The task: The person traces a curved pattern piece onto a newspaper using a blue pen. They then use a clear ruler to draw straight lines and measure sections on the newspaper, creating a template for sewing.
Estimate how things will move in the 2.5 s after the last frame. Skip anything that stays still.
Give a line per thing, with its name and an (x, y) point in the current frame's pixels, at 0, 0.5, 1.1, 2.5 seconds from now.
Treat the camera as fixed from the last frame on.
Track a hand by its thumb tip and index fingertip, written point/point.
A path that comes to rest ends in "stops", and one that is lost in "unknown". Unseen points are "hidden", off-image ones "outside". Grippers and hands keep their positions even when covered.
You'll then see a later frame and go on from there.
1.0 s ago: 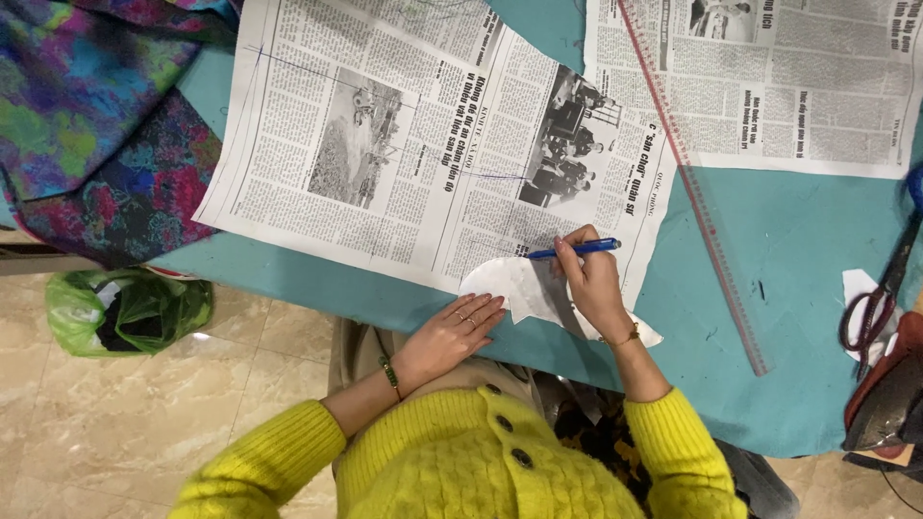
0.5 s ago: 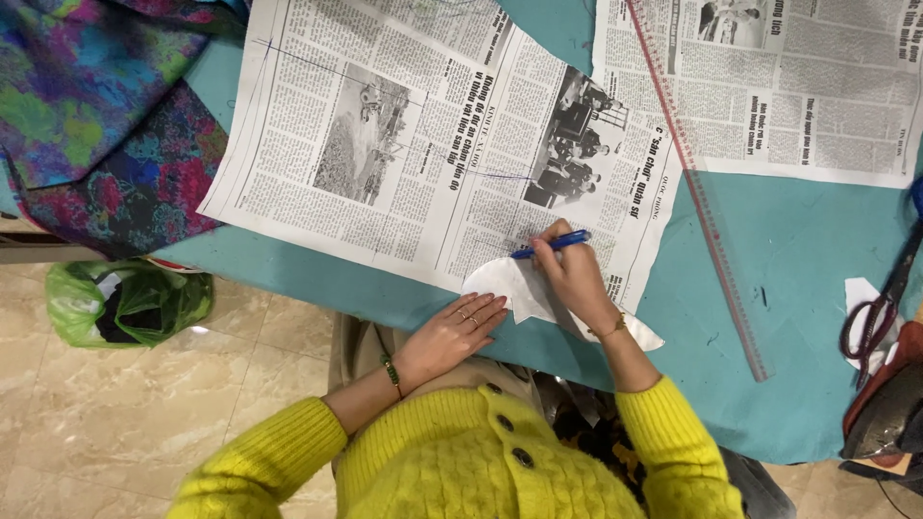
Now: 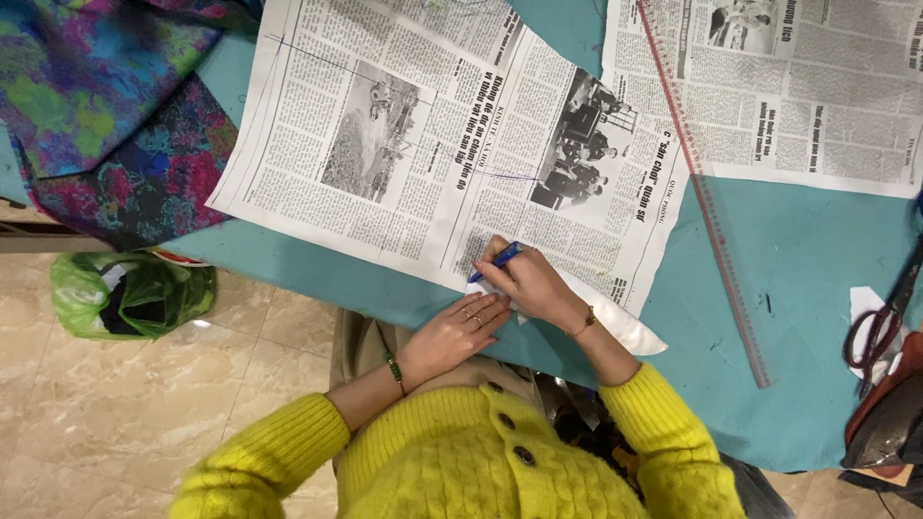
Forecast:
blue pen: (495, 262) (494, 262) (607, 257) (754, 286)
silver French curve template: (565, 293) (568, 291) (554, 295) (784, 234)
left hand: (500, 337)/(508, 316) (500, 338)/(510, 314) (500, 334)/(513, 311) (494, 349)/(501, 341)
right hand: (478, 271)/(486, 271) (476, 270)/(486, 273) (585, 257)/(585, 261) (739, 275)/(769, 262)

